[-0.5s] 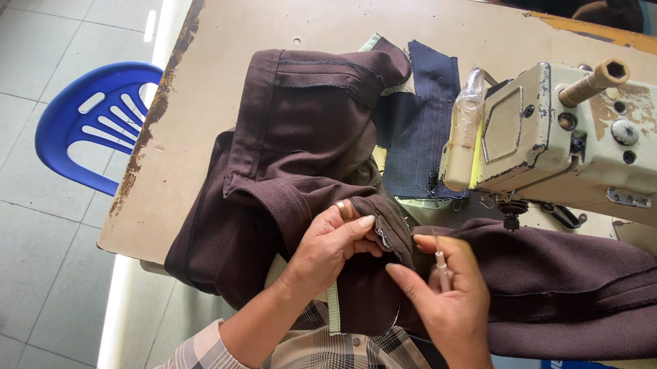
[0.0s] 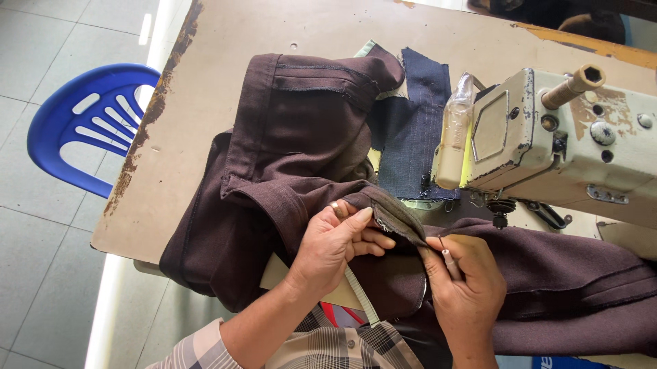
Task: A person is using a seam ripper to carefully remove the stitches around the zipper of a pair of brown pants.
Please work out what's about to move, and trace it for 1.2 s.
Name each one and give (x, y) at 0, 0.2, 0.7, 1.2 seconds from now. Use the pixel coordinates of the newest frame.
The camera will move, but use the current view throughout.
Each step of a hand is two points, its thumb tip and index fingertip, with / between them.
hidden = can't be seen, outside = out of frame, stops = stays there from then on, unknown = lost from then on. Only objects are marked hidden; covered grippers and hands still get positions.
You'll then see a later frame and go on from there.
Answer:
seam ripper: (451, 263) (447, 266) (459, 261) (435, 240)
left hand: (369, 213)/(367, 224) (384, 214)/(376, 231) (380, 218)/(377, 233) (382, 238)/(374, 244)
right hand: (424, 250)/(431, 245) (422, 254)/(429, 247) (429, 254)/(442, 234) (403, 237)/(406, 226)

